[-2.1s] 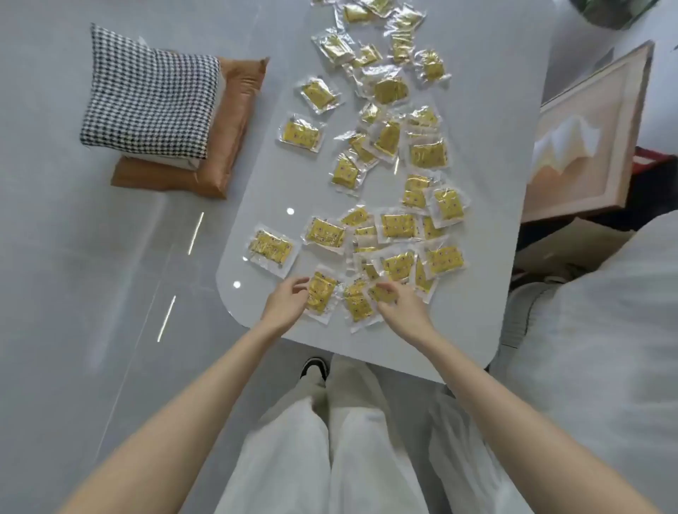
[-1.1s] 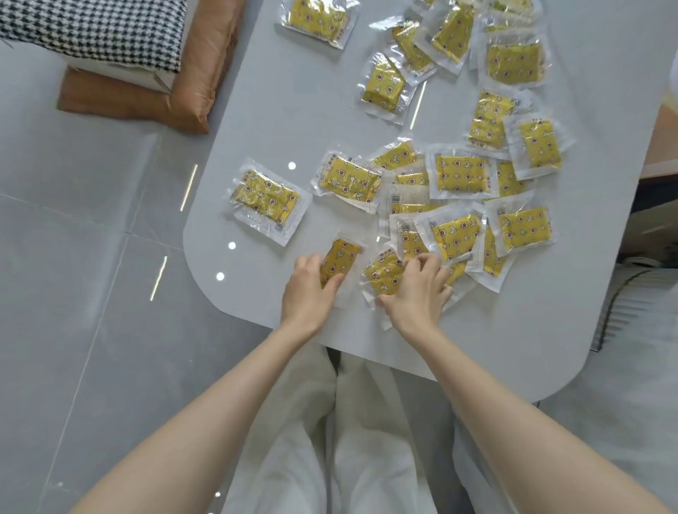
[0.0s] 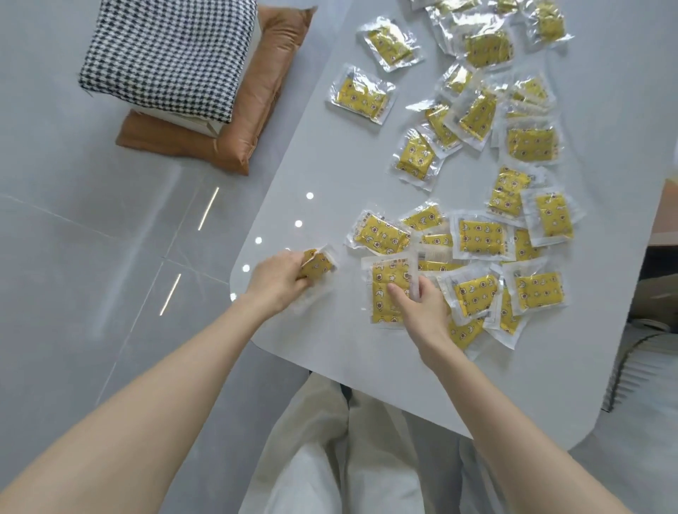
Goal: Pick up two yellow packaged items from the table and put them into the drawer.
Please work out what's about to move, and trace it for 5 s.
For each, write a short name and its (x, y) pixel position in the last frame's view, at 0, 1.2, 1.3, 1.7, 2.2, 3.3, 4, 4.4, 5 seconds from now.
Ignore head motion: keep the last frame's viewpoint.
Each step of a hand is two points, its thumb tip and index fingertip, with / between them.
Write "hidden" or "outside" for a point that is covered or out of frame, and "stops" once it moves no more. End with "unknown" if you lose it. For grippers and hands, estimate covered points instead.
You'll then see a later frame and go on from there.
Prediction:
yellow patterned packet: (316, 265) hidden hidden outside outside outside outside (278, 56) (292, 115)
yellow patterned packet: (390, 290) outside hidden outside outside outside outside (284, 115) (291, 140)
yellow patterned packet: (307, 265) hidden hidden hidden hidden hidden hidden hidden (289, 98)
white drawer with gray wood bottom: hidden hidden hidden (345, 62) (345, 62) (320, 52) (298, 49) stops
right hand: (388, 280)/(395, 290) outside unknown

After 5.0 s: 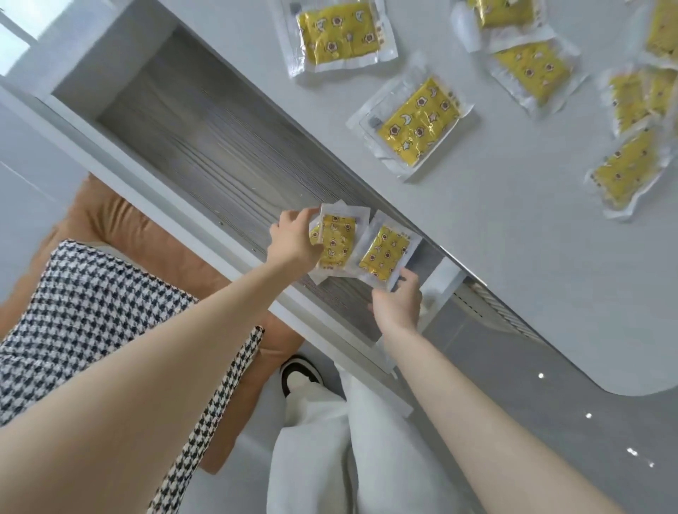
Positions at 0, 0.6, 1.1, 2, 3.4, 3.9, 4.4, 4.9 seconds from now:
yellow patterned packet: (337, 240) (340, 239) (341, 233) (384, 233) (417, 277) hidden hidden hidden
yellow patterned packet: (385, 252) (406, 257) (411, 270) (411, 270) (411, 270) (411, 270) (411, 270) hidden
yellow patterned packet: (320, 235) (323, 239) (325, 242) (352, 224) (371, 253) (371, 253) hidden hidden
left hand: (316, 245)/(318, 204) (306, 269)/(334, 211) (311, 269)/(321, 201) (338, 260)/(350, 204) (342, 262)/(350, 227) unknown
right hand: (382, 294)/(397, 267) (394, 296)/(386, 245) (365, 287)/(330, 237) (372, 283)/(365, 233) (391, 309)/(382, 270) unknown

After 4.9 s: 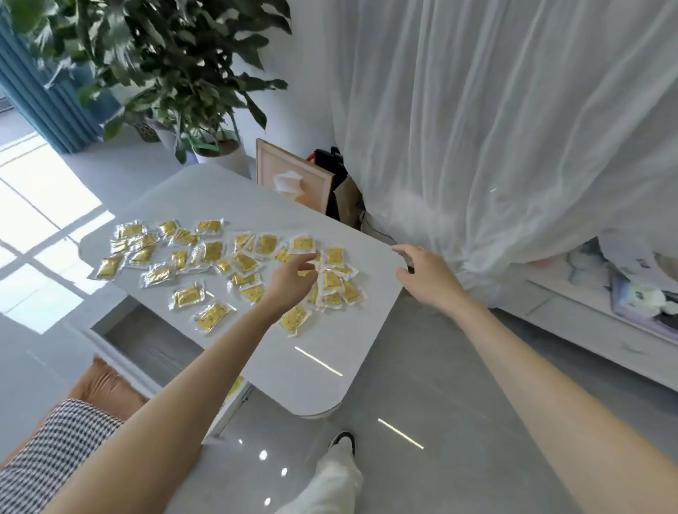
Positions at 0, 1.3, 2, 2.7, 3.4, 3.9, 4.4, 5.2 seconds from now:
yellow patterned packet: (331, 281) (331, 281) (329, 280) (334, 283) (332, 285) (331, 286) (333, 284) (285, 238)
yellow patterned packet: (335, 255) (335, 255) (332, 261) (344, 268) (343, 275) (341, 277) (340, 271) (302, 216)
yellow patterned packet: hidden (340, 264) (340, 264) (333, 264) (326, 265) (324, 269) (325, 259) (280, 203)
left hand: (314, 271)/(316, 252) (310, 248)/(302, 248) (332, 276)/(314, 278) (337, 279)/(327, 284) (335, 280)/(325, 287) (335, 281)/(326, 285) (335, 273)/(322, 277) (296, 224)/(274, 233)
right hand: (401, 268)/(393, 246) (339, 230)/(328, 228) (338, 256)/(319, 255) (337, 266)/(340, 260) (339, 274)/(340, 261) (334, 277)/(332, 268) (336, 273)/(329, 263) (290, 202)/(285, 199)

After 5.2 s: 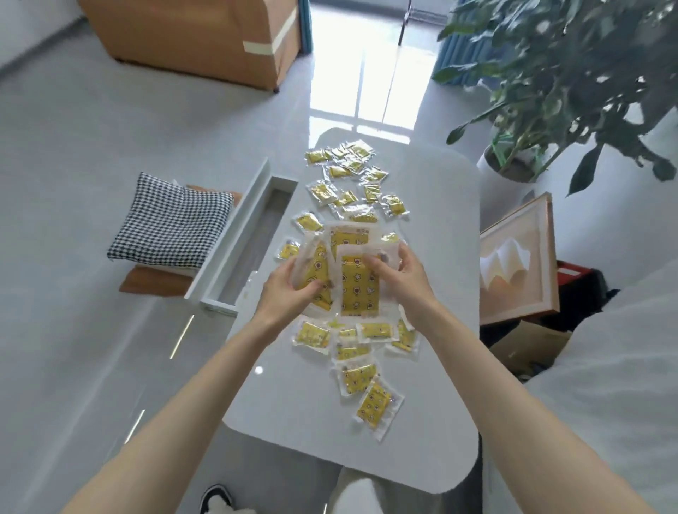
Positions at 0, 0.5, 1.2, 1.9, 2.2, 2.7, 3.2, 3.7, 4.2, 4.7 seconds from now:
yellow patterned packet: (316, 276) outside outside (77, 87) (133, 95) (209, 181) (258, 250) (269, 262) stops
yellow patterned packet: (360, 284) (84, 282) outside (102, 105) (149, 125) (206, 232) (247, 282) (262, 282) (261, 273) (262, 276)
yellow patterned packet: (349, 244) (28, 234) outside hidden hidden hidden hidden hidden hidden hidden
left hand: (330, 281)/(315, 258) (4, 265)/outside outside (79, 83)/(95, 94) (126, 101)/(140, 103) (204, 177)/(213, 176) (252, 240)/(262, 247) (258, 255)/(274, 257) (253, 257)/(266, 249) (255, 253)/(267, 250)
right hand: (366, 257)/(373, 249) (87, 235)/(106, 236) outside (115, 82)/(124, 90) (142, 117)/(162, 128) (196, 225)/(207, 235) (247, 275)/(251, 294) (257, 282)/(267, 295) (241, 279)/(260, 256) (244, 275)/(263, 264)

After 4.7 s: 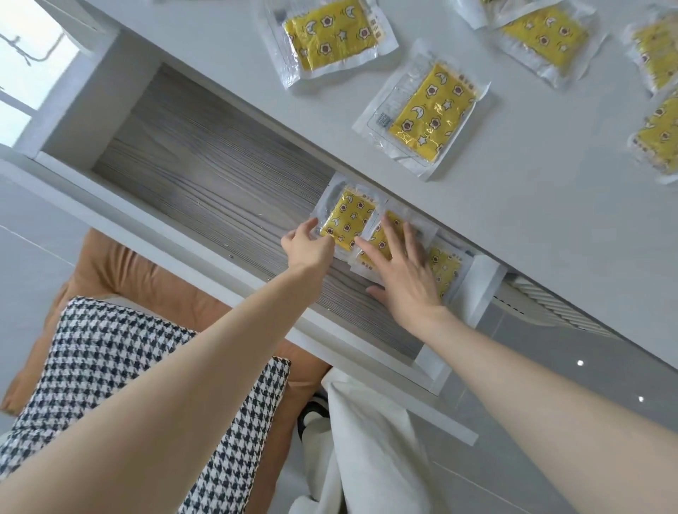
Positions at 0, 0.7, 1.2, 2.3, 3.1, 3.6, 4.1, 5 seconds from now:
right hand: (371, 280)/(359, 232) outside unknown

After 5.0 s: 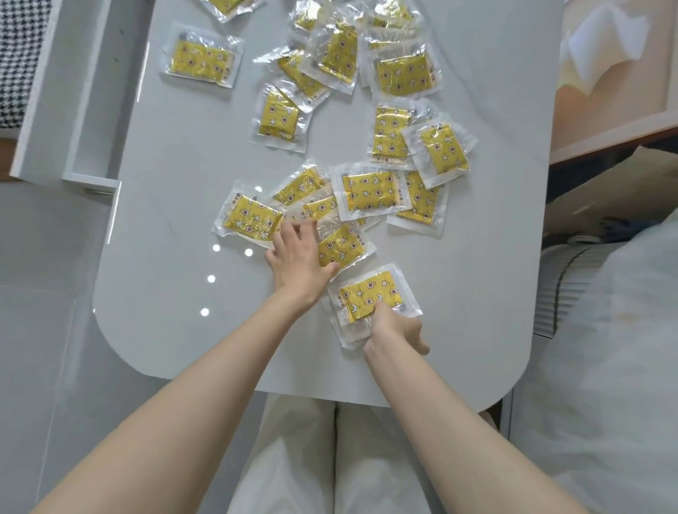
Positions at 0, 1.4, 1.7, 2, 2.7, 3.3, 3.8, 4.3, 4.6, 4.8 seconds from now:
yellow patterned packet: (341, 247) (342, 120) hidden hidden hidden hidden outside outside (124, 19) (166, 49)
yellow patterned packet: (370, 296) (494, 203) hidden hidden hidden hidden outside (31, 61) (136, 106) (163, 106)
left hand: (338, 260)/(311, 221) (335, 116)/(325, 100) unknown
right hand: (377, 304)/(388, 320) (493, 219)/(474, 202) unknown

